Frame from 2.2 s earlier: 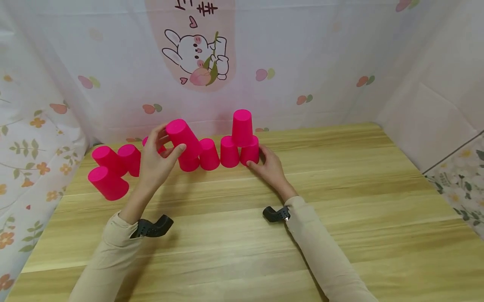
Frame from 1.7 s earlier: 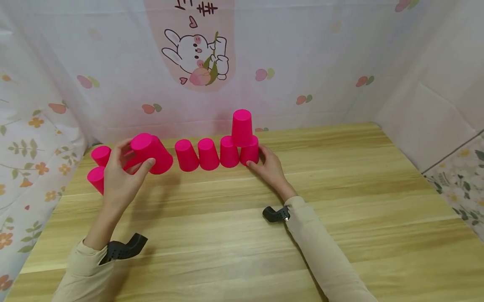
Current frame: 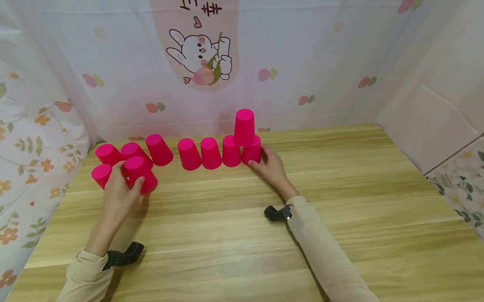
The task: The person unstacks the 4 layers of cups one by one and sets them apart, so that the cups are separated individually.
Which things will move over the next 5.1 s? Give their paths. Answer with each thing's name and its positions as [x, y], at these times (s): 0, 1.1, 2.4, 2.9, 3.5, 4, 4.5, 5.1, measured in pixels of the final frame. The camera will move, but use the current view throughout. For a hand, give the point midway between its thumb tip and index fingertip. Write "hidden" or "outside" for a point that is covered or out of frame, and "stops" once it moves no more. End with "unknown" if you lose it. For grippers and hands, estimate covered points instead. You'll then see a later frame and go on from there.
pink plastic cup: [244, 127] [244, 127] [244, 127] [244, 127] [245, 127] [245, 128] [240, 126] [231, 126]
left hand: [136, 170] [127, 171] [191, 129] [232, 120] [246, 117] [247, 118] [241, 117] [232, 117]

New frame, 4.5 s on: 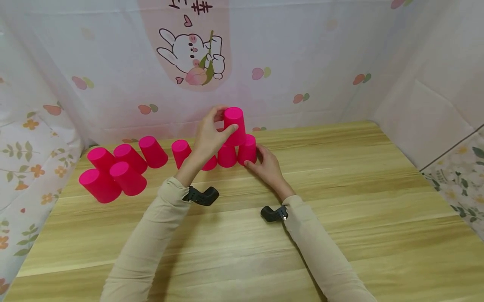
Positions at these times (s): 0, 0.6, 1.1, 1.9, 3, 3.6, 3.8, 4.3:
pink plastic cup: [234, 126] [226, 126] [219, 129] [195, 137] [151, 155] [156, 170] stops
left hand: [235, 117] [226, 117] [217, 120] [192, 129] [146, 149] [151, 163] stops

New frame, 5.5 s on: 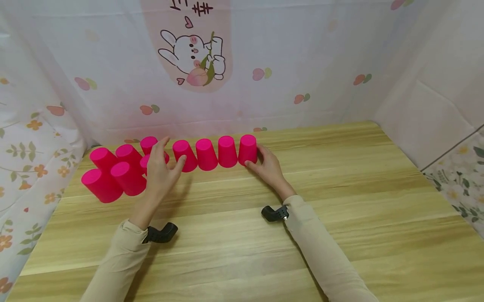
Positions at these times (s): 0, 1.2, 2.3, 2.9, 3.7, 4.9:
pink plastic cup: [185, 155] [186, 153] [169, 155] [163, 164] [139, 193] [98, 211]
left hand: [179, 148] [185, 144] [170, 149] [162, 155] [139, 186] [95, 201]

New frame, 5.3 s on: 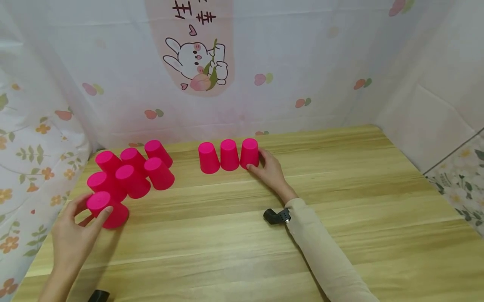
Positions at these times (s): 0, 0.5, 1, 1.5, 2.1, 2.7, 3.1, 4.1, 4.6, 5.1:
left hand: [101, 202] [100, 202] [96, 202] [96, 200] [83, 197] [107, 179] [138, 169] [199, 150] [200, 150] [205, 150]

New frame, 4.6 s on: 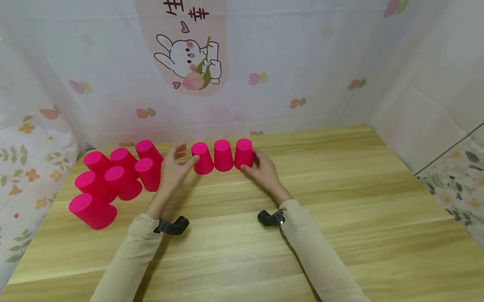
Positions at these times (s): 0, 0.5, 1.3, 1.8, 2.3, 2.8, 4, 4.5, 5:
pink plastic cup: [203, 158] [203, 158] [202, 158] [203, 161] [200, 167] [194, 172] [167, 191] [152, 195] [145, 202]
left hand: [193, 150] [198, 150] [202, 152] [203, 154] [200, 161] [194, 166] [165, 184] [148, 192] [142, 197]

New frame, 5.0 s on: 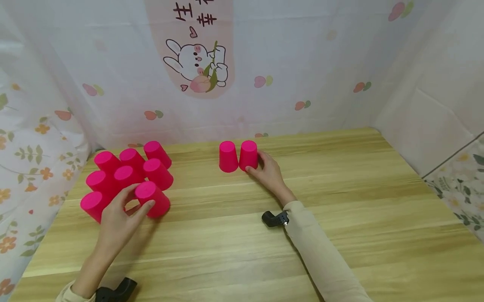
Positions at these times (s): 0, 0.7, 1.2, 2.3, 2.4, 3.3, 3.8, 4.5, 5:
pink plastic cup: [153, 200] [150, 200] [148, 198] [142, 196] stops
left hand: [150, 195] [146, 197] [144, 195] [135, 192] [133, 193] [172, 162] [215, 144] [229, 146] [229, 148]

